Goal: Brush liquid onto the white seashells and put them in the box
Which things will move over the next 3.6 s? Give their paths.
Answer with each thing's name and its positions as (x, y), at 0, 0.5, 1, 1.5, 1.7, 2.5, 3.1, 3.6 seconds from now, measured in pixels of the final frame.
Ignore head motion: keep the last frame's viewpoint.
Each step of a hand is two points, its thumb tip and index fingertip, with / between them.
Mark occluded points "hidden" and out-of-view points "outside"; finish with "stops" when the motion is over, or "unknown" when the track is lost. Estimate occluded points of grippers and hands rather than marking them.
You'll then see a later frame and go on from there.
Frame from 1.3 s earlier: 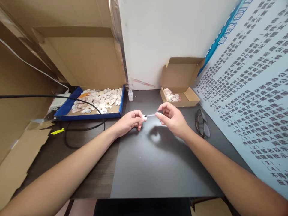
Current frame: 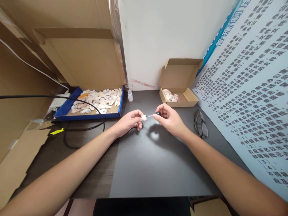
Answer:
small brush with black cap handle: (154, 115) (153, 114) (153, 114) (156, 112) (158, 112) (157, 112) (136, 81) (130, 84)
left hand: (145, 120)/(143, 119) (145, 118)/(141, 117) (145, 118)/(142, 113) (150, 118)/(146, 116) (148, 116)/(148, 114) (146, 114)/(146, 112) (142, 116)/(144, 113) (141, 117)/(144, 114)
right hand: (153, 115)/(157, 114) (153, 115)/(157, 114) (153, 114)/(156, 113) (156, 111)/(160, 111) (157, 113)/(160, 111) (155, 113)/(156, 111) (135, 82)/(137, 82) (127, 86)/(129, 85)

